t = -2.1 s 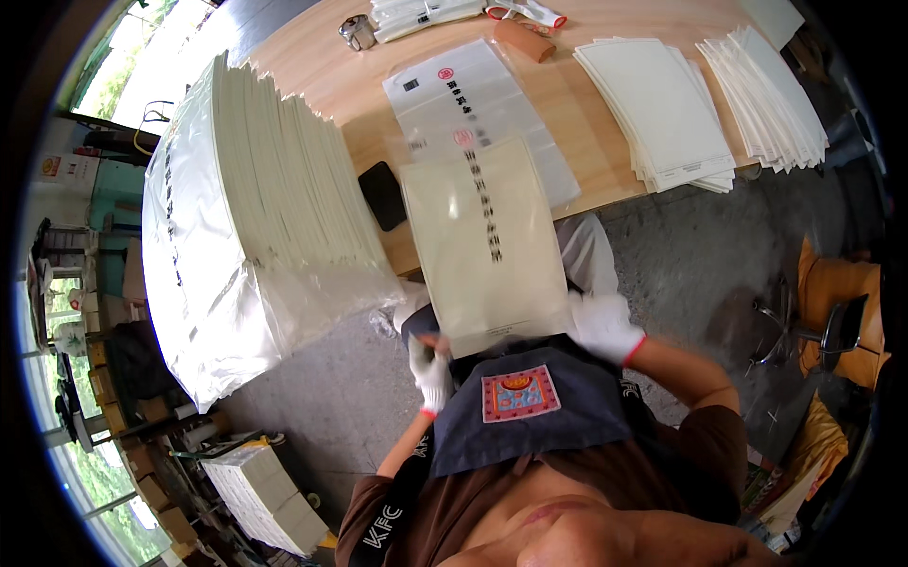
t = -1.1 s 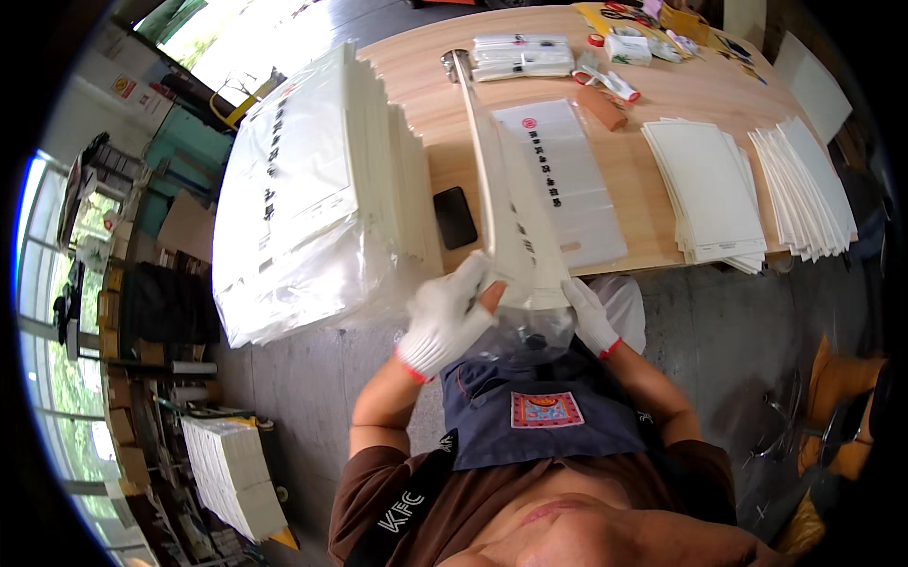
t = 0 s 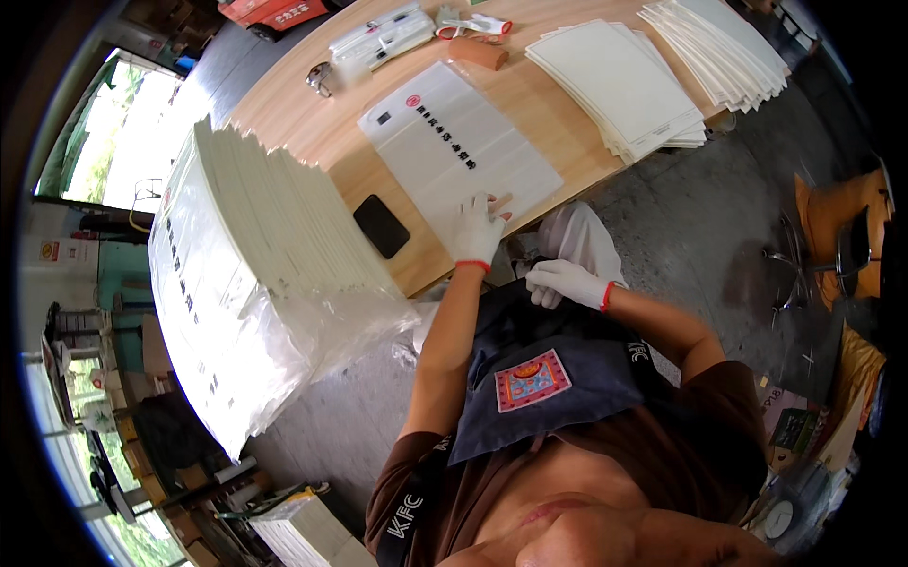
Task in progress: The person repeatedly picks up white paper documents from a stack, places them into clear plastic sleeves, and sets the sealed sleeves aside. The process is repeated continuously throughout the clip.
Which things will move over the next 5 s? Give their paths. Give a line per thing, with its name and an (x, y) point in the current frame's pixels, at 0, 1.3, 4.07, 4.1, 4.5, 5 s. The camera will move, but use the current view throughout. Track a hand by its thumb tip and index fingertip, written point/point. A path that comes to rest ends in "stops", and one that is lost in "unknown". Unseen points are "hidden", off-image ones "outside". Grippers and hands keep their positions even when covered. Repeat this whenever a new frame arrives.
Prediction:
clear printed plastic sleeve: (457, 153) (503, 158) (470, 206) (468, 206) (494, 253) (477, 210)
white paper document: (621, 82) (621, 82) (492, 241) (489, 239) (493, 251) (474, 199)
left hand: (499, 214)/(490, 207) (554, 205)/(559, 198) (458, 288)/(453, 287) (453, 291)/(447, 292) (482, 358)/(474, 363) (454, 311)/(452, 309)
right hand: (529, 276)/(533, 291) (501, 216)/(497, 206) (564, 225)/(566, 218) (564, 232)/(567, 226) (593, 316)/(604, 314) (573, 239)/(573, 236)

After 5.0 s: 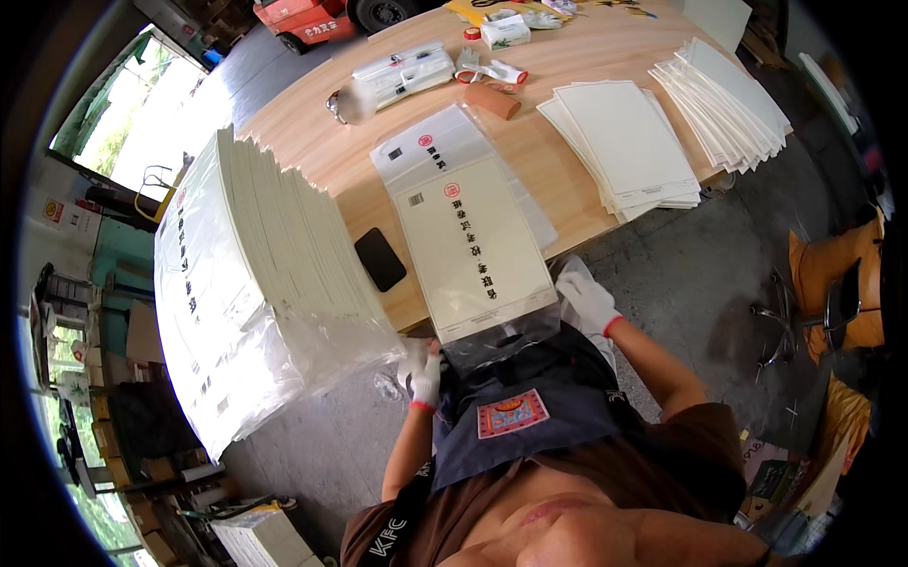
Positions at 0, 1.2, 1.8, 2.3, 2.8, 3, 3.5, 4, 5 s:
clear printed plastic sleeve: (474, 255) (201, 281) stops
white paper document: (472, 244) (200, 276) stops
clear printed plastic sleeve: (440, 149) (440, 149) (474, 193) (483, 204) (507, 201) (495, 201) (495, 201) (504, 232) (464, 209)
white paper document: (627, 142) (627, 142) (627, 142) (627, 142) (627, 142) (627, 142) (618, 206) (584, 211) (487, 227)
left hand: (441, 349)/(439, 347) (435, 327)/(428, 318) (482, 233)/(480, 234) (461, 186)/(456, 169) (533, 266)/(540, 256) (493, 245)/(496, 240) (548, 223)/(551, 224) (571, 290)/(567, 246) (535, 278)/(557, 260)
right hand: (563, 291)/(563, 289) (457, 334)/(462, 344) (497, 240)/(495, 242) (520, 234)/(520, 231) (491, 253)/(492, 245) (582, 217)/(590, 205) (575, 271)/(576, 254) (580, 256)/(585, 246) (515, 252)/(509, 243)

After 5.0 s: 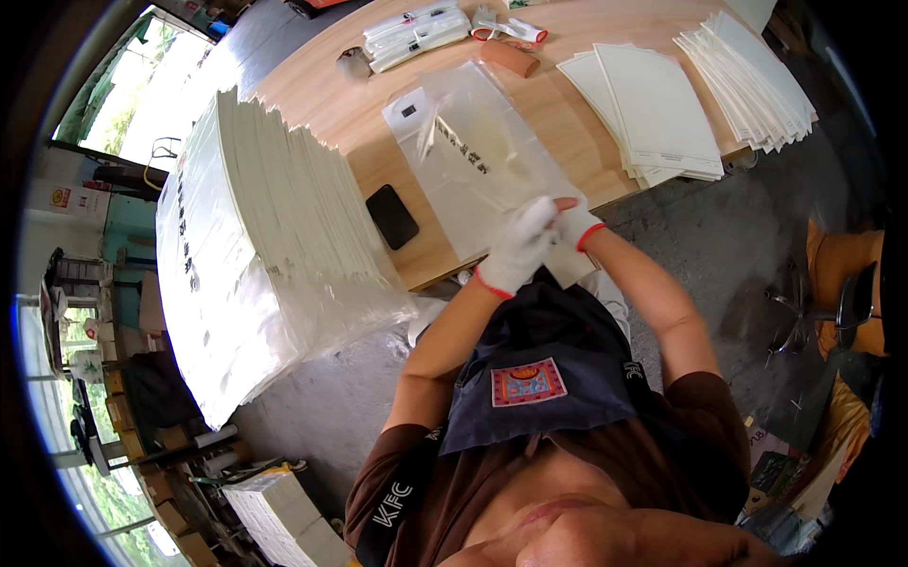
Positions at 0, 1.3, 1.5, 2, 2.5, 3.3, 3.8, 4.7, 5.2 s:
clear printed plastic sleeve: (480, 163) (484, 209) (485, 211) (332, 208) (195, 259) (200, 240) stops
white paper document: (504, 184) (483, 203) (483, 203) (332, 182) (195, 242) stops
clear printed plastic sleeve: (433, 142) (433, 142) (433, 142) (433, 142) (433, 142) (501, 145) (510, 158) (530, 142) (574, 161)
left hand: (552, 239)/(576, 221) (463, 349)/(459, 350) (447, 310)/(451, 315) (328, 352)/(320, 350) (221, 387)/(216, 374) (502, 208)/(498, 205) (451, 149)/(451, 143) (530, 184)/(534, 168) (520, 204)/(522, 193)
right hand: (532, 212)/(527, 203) (597, 322)/(602, 322) (588, 266)/(588, 261) (464, 215)/(445, 212) (278, 266)/(311, 265) (523, 238)/(518, 247) (512, 187)/(509, 192) (536, 198)/(536, 202) (557, 211)/(555, 204)

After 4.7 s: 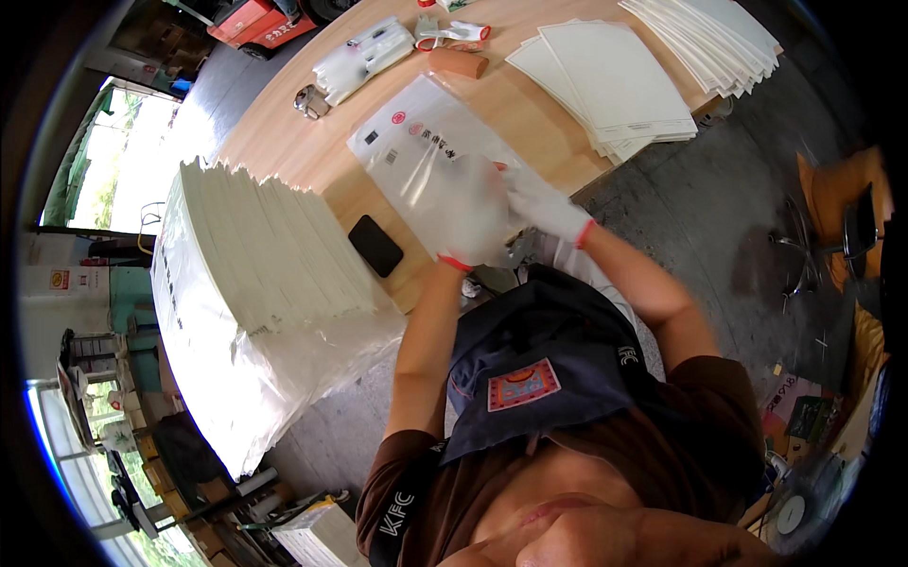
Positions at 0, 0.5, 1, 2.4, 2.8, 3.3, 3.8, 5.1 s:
clear printed plastic sleeve: (447, 170) (463, 192) (458, 185) (438, 183) (456, 208) (469, 244) (470, 228) (190, 311)
white paper document: (619, 81) (619, 81) (623, 90) (520, 226) (488, 232) (479, 263) (466, 219) (189, 305)
left hand: (497, 188)/(498, 171) (493, 209)/(493, 197) (543, 165)/(547, 162) (510, 275)/(523, 263) (509, 243)/(516, 232) (453, 337)/(445, 345) (465, 350)/(462, 354) (284, 425)/(270, 422)
right hand: (509, 199)/(511, 202) (532, 207)/(530, 200) (602, 155)/(607, 149) (531, 223)/(521, 218) (516, 265)/(512, 244) (573, 283)/(579, 277) (586, 302)/(593, 300) (300, 295)/(326, 305)

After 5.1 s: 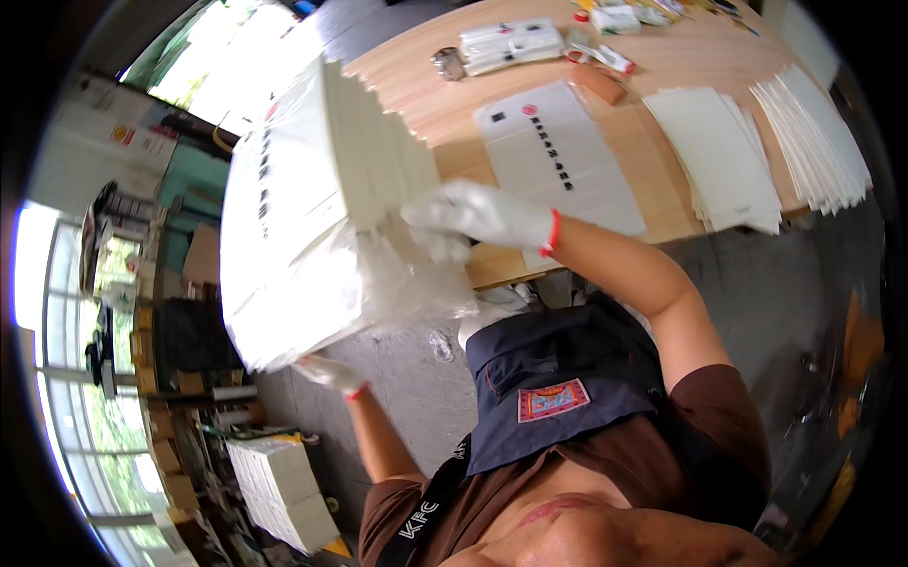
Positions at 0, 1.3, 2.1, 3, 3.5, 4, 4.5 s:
clear printed plastic sleeve: (556, 167) (581, 170) (582, 159) (635, 169) (614, 168) (603, 195) (578, 189)
white paper document: (712, 156) (712, 156) (712, 156) (719, 154) (662, 225) (680, 210) (623, 247)
left hand: (310, 346)/(296, 338) (579, 233)/(574, 230) (590, 184)/(596, 175) (654, 215)/(656, 212) (639, 241)/(637, 217) (589, 165)/(594, 144) (605, 294)/(617, 281)
right hand: (417, 221)/(432, 242) (596, 252)/(591, 262) (616, 205)/(607, 203) (716, 222)/(719, 218) (688, 247)/(680, 236) (703, 272)/(706, 256) (646, 250)/(638, 249)

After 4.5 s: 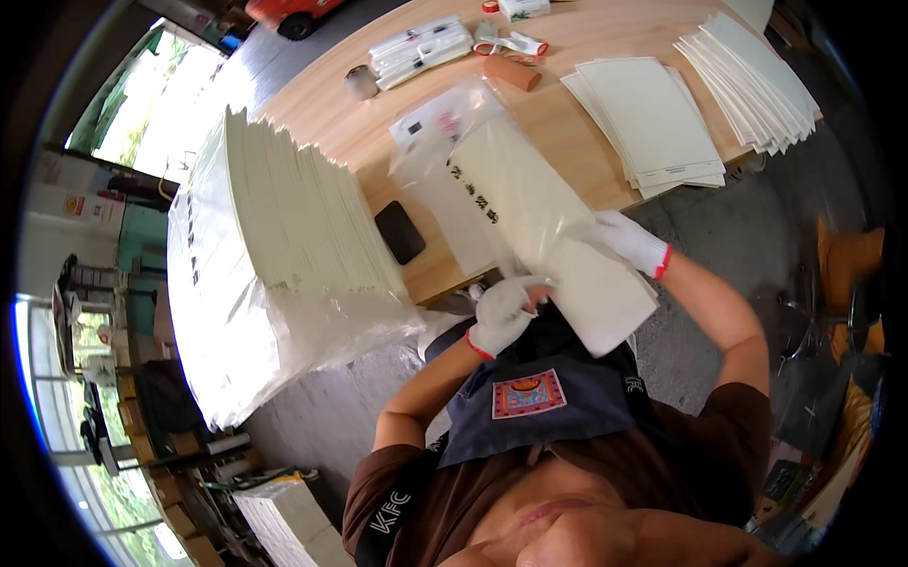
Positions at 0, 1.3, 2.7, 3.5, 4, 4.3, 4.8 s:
clear printed plastic sleeve: (482, 191) (497, 240) (200, 257) stops
white paper document: (553, 234) (496, 235) (200, 251) stops
clear printed plastic sleeve: (447, 135) (447, 135) (447, 135) (486, 166) (485, 163) (499, 175) (500, 179)
left hand: (537, 288)/(547, 272) (470, 338)/(466, 337) (297, 386)/(287, 383) (494, 198)/(491, 202) (511, 179)/(514, 166) (554, 227)/(558, 217) (559, 196)/(560, 189)
right hand: (574, 234)/(567, 233) (593, 299)/(600, 303) (351, 287)/(376, 301) (506, 200)/(500, 206) (502, 193)/(501, 170) (503, 229)/(504, 219) (645, 179)/(652, 178)

